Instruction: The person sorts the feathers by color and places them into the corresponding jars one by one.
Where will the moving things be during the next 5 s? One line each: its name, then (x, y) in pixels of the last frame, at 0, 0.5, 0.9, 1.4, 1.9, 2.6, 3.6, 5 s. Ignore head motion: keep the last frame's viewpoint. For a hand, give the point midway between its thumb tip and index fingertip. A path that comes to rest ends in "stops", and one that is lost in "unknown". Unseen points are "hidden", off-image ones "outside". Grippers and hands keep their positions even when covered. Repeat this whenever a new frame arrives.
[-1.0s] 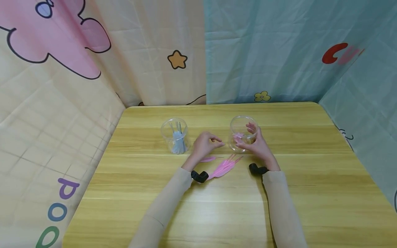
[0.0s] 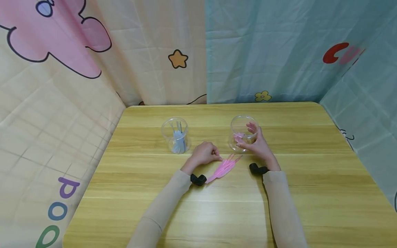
pink feather: hidden hidden hidden hidden hidden (223, 167) (221, 169) (225, 148)
left hand: (219, 160) (221, 154) (225, 134) (230, 111) (234, 112) (226, 132) (228, 161) (228, 132)

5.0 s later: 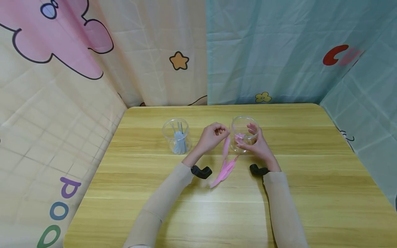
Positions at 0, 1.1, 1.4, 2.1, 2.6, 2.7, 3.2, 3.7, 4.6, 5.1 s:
pink feather: (226, 148) (239, 136) (239, 136) hidden hidden hidden hidden hidden hidden hidden
pink feather: (218, 180) (218, 180) (218, 180) (218, 180) (219, 179) (219, 179) (218, 178) (219, 179) (217, 171) (240, 128)
left hand: (228, 133) (236, 116) (228, 124) (226, 171) (227, 174) (226, 174) (227, 173) (227, 173) (230, 160) (239, 117)

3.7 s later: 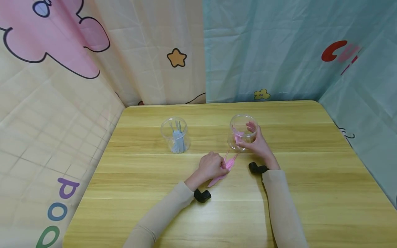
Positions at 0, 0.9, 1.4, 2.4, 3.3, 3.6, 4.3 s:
pink feather: (217, 179) (215, 171) (237, 128) hidden hidden hidden hidden
left hand: (225, 173) (228, 159) (238, 116) (222, 129) (225, 155) (225, 156) (222, 151)

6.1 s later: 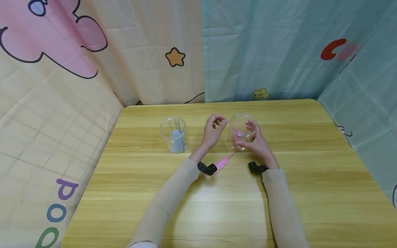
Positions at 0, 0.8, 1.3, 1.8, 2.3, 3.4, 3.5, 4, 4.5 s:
pink feather: (221, 164) (217, 167) (216, 168) (216, 166) (225, 144) (237, 127) (238, 134) hidden hidden
left hand: (225, 120) (228, 159) (226, 159) (224, 155) (227, 130) (233, 114) (231, 115) (225, 133) (229, 153)

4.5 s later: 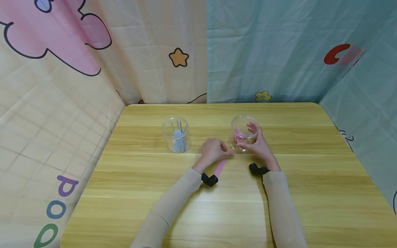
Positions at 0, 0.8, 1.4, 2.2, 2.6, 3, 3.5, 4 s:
pink feather: (220, 168) hidden hidden (231, 146) (238, 127) (240, 122) (240, 133) (239, 133)
left hand: (230, 154) (229, 159) (230, 156) (234, 126) (233, 107) (232, 105) (236, 118) (229, 118)

